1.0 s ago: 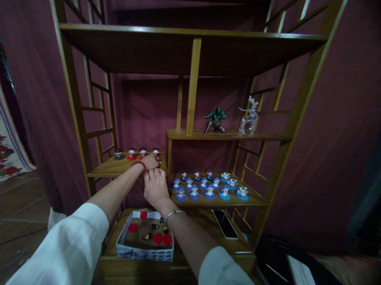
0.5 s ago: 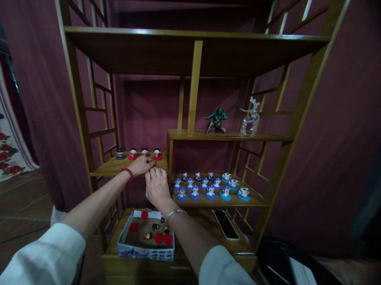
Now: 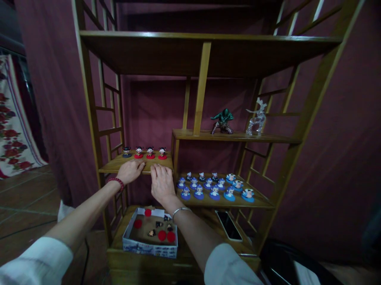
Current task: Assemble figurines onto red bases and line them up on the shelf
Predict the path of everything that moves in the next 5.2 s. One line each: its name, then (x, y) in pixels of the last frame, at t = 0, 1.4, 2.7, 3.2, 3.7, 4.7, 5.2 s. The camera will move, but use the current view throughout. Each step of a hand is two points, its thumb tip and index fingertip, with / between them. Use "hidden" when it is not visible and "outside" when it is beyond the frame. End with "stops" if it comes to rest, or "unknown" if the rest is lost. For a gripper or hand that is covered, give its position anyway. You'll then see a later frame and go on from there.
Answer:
left hand: (145, 163)/(145, 162) (142, 176)/(145, 167) (164, 254)/(171, 238) (173, 277)/(179, 263) (175, 272)/(181, 260) unknown
right hand: (154, 180)/(152, 166) (153, 184)/(151, 167) (150, 218)/(148, 217) unknown

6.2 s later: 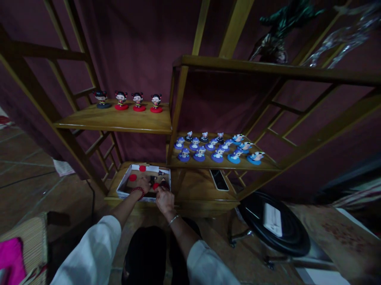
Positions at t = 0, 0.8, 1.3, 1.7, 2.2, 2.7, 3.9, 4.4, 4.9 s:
small black-haired figurine: hidden (152, 189) (150, 196) (149, 200) (149, 207) (150, 208) (150, 206) stops
left hand: (152, 184)/(151, 182) (152, 191)/(154, 186) (149, 197)/(151, 191) (149, 202)/(148, 196) (151, 211)/(148, 203) (151, 209)/(150, 207) (149, 209)/(148, 206) (151, 208)/(148, 205) (151, 208)/(146, 204)
right hand: (160, 193)/(155, 191) (157, 190)/(155, 184) (155, 194)/(151, 189) (154, 198)/(150, 192) (153, 204)/(149, 196) (153, 204)/(150, 196) (151, 206)/(149, 194) (152, 205)/(150, 193) (152, 208)/(149, 195)

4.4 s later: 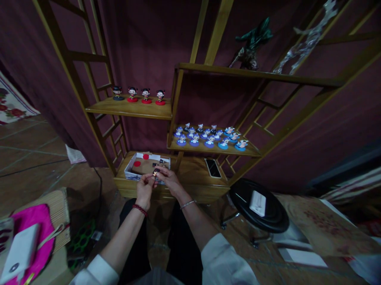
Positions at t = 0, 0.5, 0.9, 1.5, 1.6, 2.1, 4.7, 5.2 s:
small black-haired figurine: (155, 173) (155, 173) (157, 174) (166, 172) stops
left hand: (156, 176)/(153, 176) (156, 176)/(151, 175) (157, 176)/(155, 175) (160, 180)/(159, 177) (159, 179)/(159, 176) (158, 172)/(159, 170) (165, 168)/(164, 167) unknown
right hand: (156, 174)/(155, 167) (156, 176)/(154, 168) (157, 174)/(156, 170) (166, 174)/(166, 170) (167, 174)/(166, 171) (165, 173)/(165, 171) stops

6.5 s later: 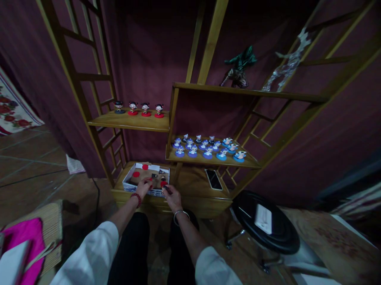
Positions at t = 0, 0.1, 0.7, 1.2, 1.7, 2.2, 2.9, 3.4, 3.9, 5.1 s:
small black-haired figurine: (164, 188) (165, 189) (162, 184) (153, 179) (150, 175) (148, 174) (145, 174) (144, 174) stops
round red base: (150, 183) (149, 186) (149, 185) (143, 184) (140, 182) (138, 181) stops
left hand: (152, 182)/(152, 180) (151, 183)/(151, 181) (146, 185)/(150, 183) (139, 182)/(146, 183) (134, 178)/(142, 179) (132, 179)/(140, 177) stops
right hand: (163, 189)/(164, 187) (164, 190)/(164, 188) (162, 185)/(162, 183) (154, 180)/(154, 176) (152, 175)/(152, 172) (149, 175)/(150, 169) (146, 175)/(147, 166) (145, 176)/(145, 166) stops

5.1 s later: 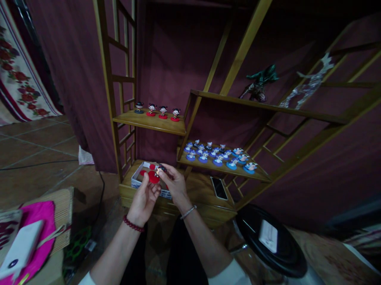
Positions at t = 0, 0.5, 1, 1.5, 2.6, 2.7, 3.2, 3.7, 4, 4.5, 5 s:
right hand: (160, 173)/(160, 165) (159, 173)/(159, 164) (158, 173)/(158, 165) (157, 174)/(158, 166) (158, 175)/(158, 167) (158, 175)/(158, 167) (157, 175)/(157, 168) (157, 176)/(156, 168) stops

